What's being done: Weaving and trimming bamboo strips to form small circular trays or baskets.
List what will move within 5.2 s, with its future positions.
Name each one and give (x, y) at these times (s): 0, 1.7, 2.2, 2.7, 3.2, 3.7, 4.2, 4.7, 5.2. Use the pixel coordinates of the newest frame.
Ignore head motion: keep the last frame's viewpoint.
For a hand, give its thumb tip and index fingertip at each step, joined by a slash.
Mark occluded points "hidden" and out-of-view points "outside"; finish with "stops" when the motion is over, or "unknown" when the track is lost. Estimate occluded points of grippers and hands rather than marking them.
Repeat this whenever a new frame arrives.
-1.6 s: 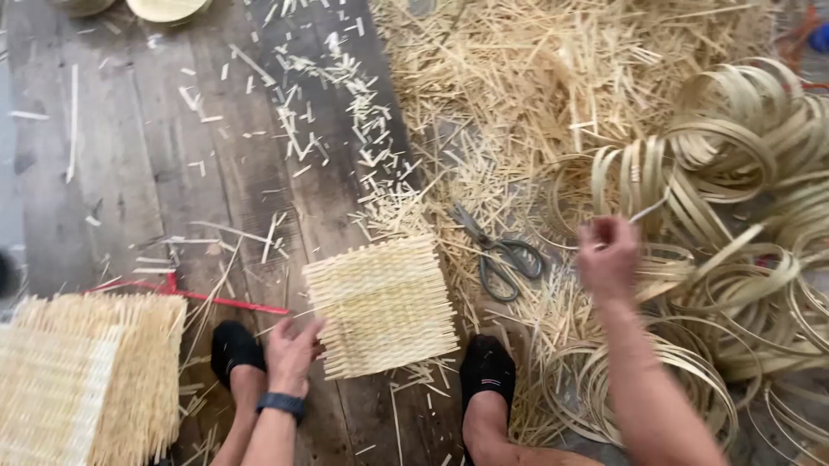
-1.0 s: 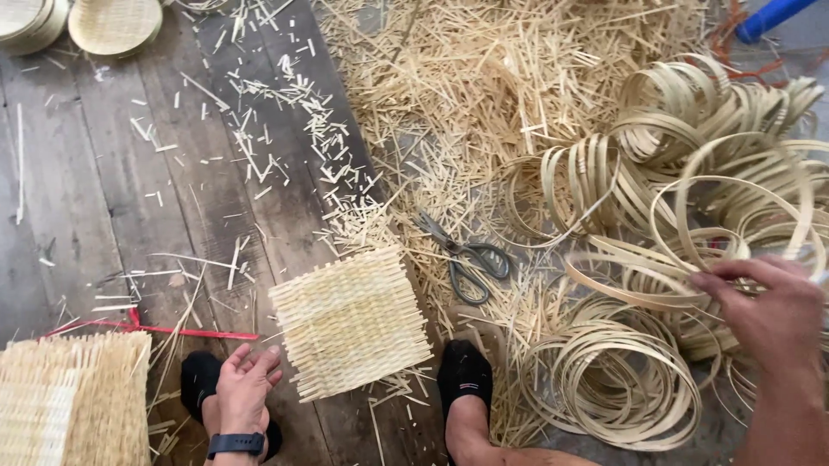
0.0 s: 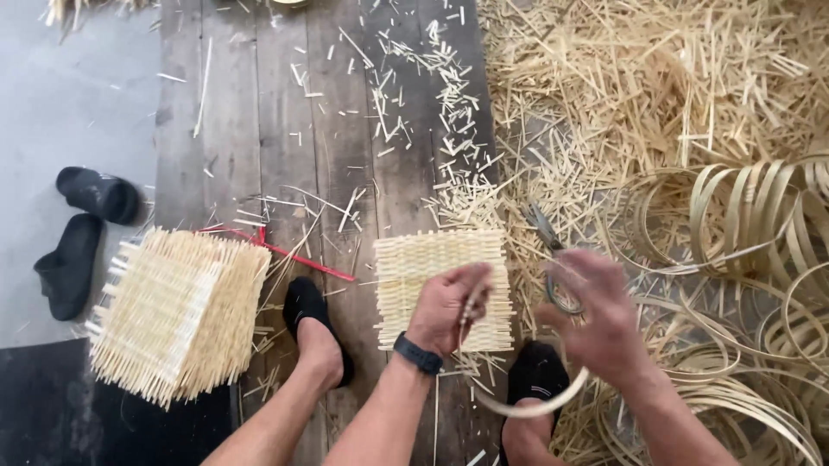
woven bamboo mat: (438, 290) (438, 290) (438, 290) (438, 290) (438, 290) (438, 290) (438, 290) (438, 290) (453, 282)
thin bamboo hoop: (525, 356) (484, 225) (461, 215) (456, 261) (448, 275) (449, 276) (453, 282) stops
right hand: (532, 304)/(553, 260) (583, 177)/(552, 203) (530, 162)/(515, 196) (513, 221)/(507, 237) (491, 263)/(500, 258) (495, 266)/(502, 261) (496, 265)/(502, 262) (496, 267)/(502, 263) (473, 302)/(474, 312)

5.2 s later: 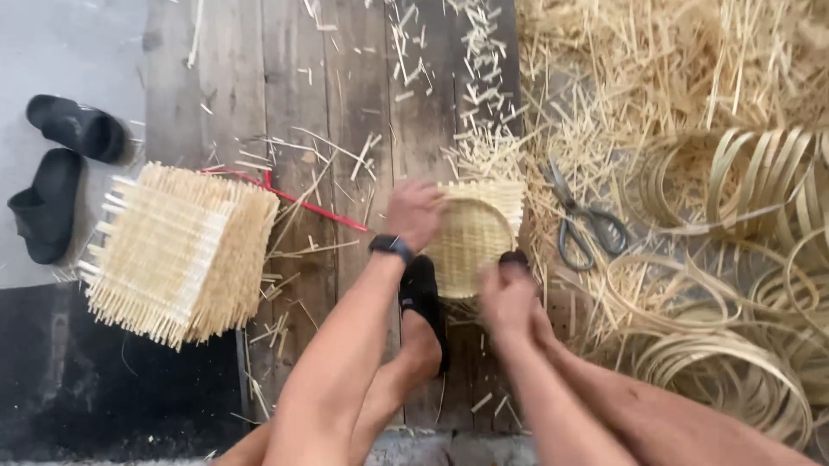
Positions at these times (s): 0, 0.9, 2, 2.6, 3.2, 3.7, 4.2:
woven bamboo mat: (469, 242) (472, 246) (459, 255) (463, 221) (455, 242) (466, 243) (466, 239)
thin bamboo hoop: (466, 246) (470, 250) (459, 253) (461, 224) (454, 242) (460, 243) (466, 239)
large metal scissors: (580, 217) (580, 217) (580, 217) (580, 217) (562, 226) (575, 230) (578, 248)
left hand: (442, 203)/(436, 199) (461, 197)/(461, 196) (449, 196)/(449, 199) (463, 215)/(457, 190) (484, 246)/(431, 207) (471, 269)/(474, 207) (489, 257)/(455, 203)
right hand: (488, 263)/(488, 274) (463, 297)/(460, 312) (465, 201)/(468, 202) (617, 195)/(625, 203) (570, 265)/(593, 239) (555, 254)/(558, 253) (551, 254)/(561, 269)

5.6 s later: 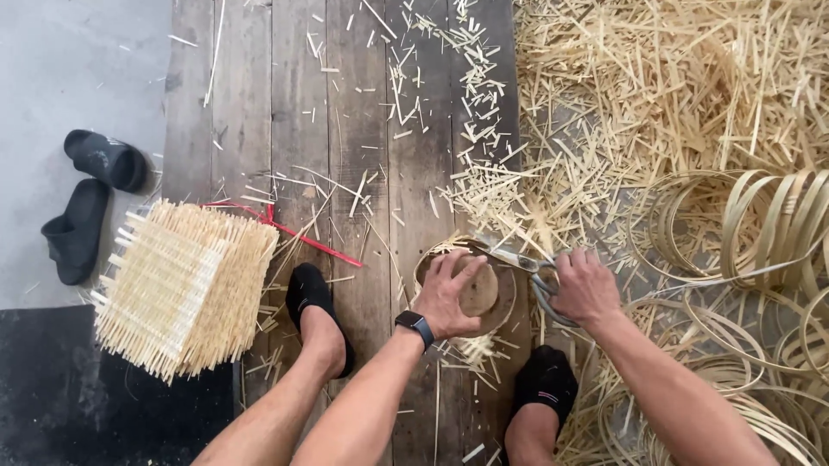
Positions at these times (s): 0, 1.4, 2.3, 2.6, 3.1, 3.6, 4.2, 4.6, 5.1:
thin bamboo hoop: (465, 290) (463, 290) (462, 285) (453, 283) (457, 282) (462, 288) (480, 297) (481, 298) (477, 306)
large metal scissors: (534, 269) (529, 266) (536, 273) (541, 272) (544, 269) (560, 267) (593, 265) stops
left hand: (477, 322)/(484, 257) (480, 319)/(475, 257) (482, 311)/(468, 256) (476, 316)/(467, 256) (480, 309)/(462, 252) (477, 319)/(479, 260) (488, 249)/(482, 243) (488, 245)/(481, 248) (432, 295)/(427, 293)
right hand: (548, 281)/(567, 268) (537, 280)/(563, 263) (549, 284)/(575, 267) (561, 281)/(575, 272) (564, 281)/(574, 272) (568, 283)/(591, 286) (520, 284)/(524, 281) (525, 285)/(529, 288) (523, 318)/(524, 317)

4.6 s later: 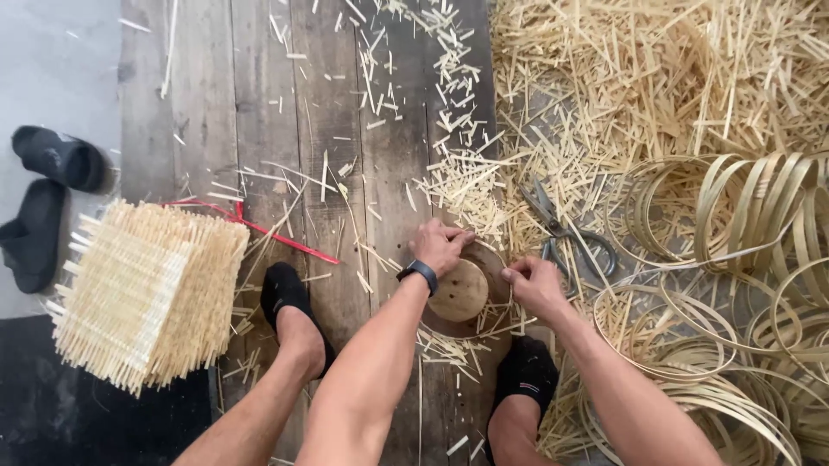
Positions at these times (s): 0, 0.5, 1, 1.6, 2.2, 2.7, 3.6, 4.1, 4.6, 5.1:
woven bamboo mat: hidden hidden hidden (460, 274) (420, 295) (301, 21) outside stops
thin bamboo hoop: (462, 289) (458, 295) (461, 290) (460, 274) (420, 295) (301, 21) outside stops
round wooden mold: (460, 290) (456, 290) (458, 286) (487, 287) (514, 299) (527, 308) (475, 271) (455, 278) hidden hidden
woven bamboo mat: hidden (125, 305) (125, 305) (125, 305) (125, 305) (125, 305) (153, 299) (284, 212) (448, 281) (446, 279)
left hand: (469, 234)/(462, 237) (413, 287)/(409, 285) (435, 315)/(442, 313) (450, 290)/(442, 264) (369, 282)/(375, 284) (416, 254)/(421, 230) (214, 304)/(182, 288) (329, 281)/(330, 272) (401, 285)/(383, 273) (402, 288)/(394, 276)
right hand: (506, 273)/(511, 276) (504, 306)/(506, 306) (499, 310)/(499, 315) (465, 304)/(503, 267) (541, 317)/(535, 280) (554, 316)/(544, 290) (507, 299)/(506, 308) (537, 267)/(512, 270) (486, 285)/(495, 273) (514, 275)/(532, 259)

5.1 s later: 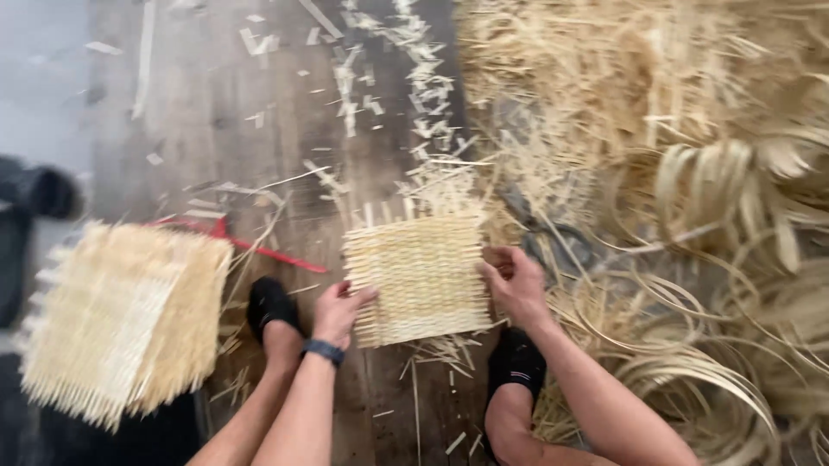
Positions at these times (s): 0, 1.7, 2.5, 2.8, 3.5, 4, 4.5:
woven bamboo mat: (417, 278) (425, 260) stops
thin bamboo hoop: hidden (540, 276) (434, 272) (433, 267) (492, 307) (506, 327) (438, 208)
left hand: (374, 292)/(365, 282) (459, 236)/(476, 226) (368, 239)/(383, 231) (360, 231)/(380, 224) (422, 257)/(428, 267) (431, 217)/(450, 265) (378, 203)/(402, 205)
right hand: (481, 269)/(497, 253) (555, 336)/(564, 330) unknown

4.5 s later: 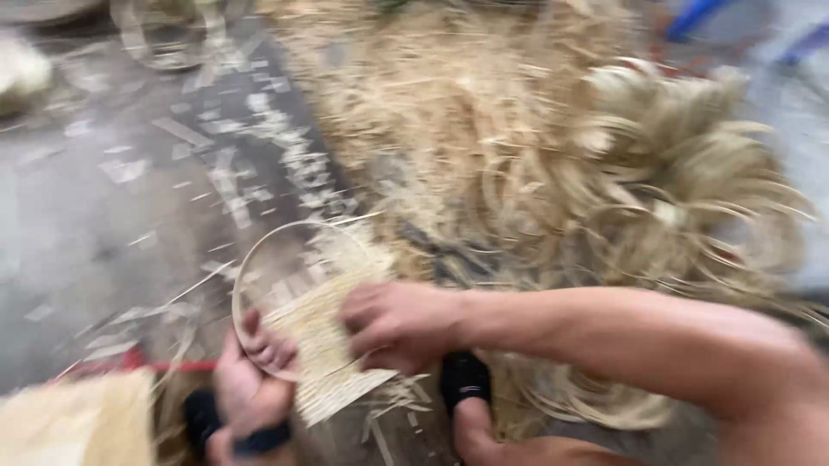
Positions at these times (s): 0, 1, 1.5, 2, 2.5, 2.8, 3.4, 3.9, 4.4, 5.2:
large metal scissors: (447, 255) (447, 255) (447, 255) (447, 255) (447, 255) (447, 255) (447, 255) (447, 255) (447, 255) (413, 266)
woven bamboo mat: (330, 339) (330, 339) (330, 339) (330, 339) (330, 339) (330, 339) (334, 337) (320, 353) (330, 346) (311, 340)
thin bamboo hoop: (306, 298) (301, 337) (321, 341) (324, 343) (329, 344) (325, 346) (335, 341) (322, 352) (332, 346) (308, 345)
left hand: (244, 318)/(268, 310) (222, 354)/(240, 362) (276, 367)/(268, 363) (278, 369)/(272, 366) (280, 371)/(274, 369) (277, 376)/(270, 373) (296, 301)/(302, 298) (292, 313)/(291, 309) (294, 305)/(292, 302) (334, 332)/(269, 331)
right hand: (366, 371)/(365, 360) (340, 305)/(343, 299) (358, 313)/(363, 304) (358, 317)/(365, 309) (364, 318)/(372, 308) (361, 319)/(367, 310) (350, 388)/(359, 392) (304, 309)/(301, 302) (323, 284)/(320, 287) (437, 296)/(442, 265)

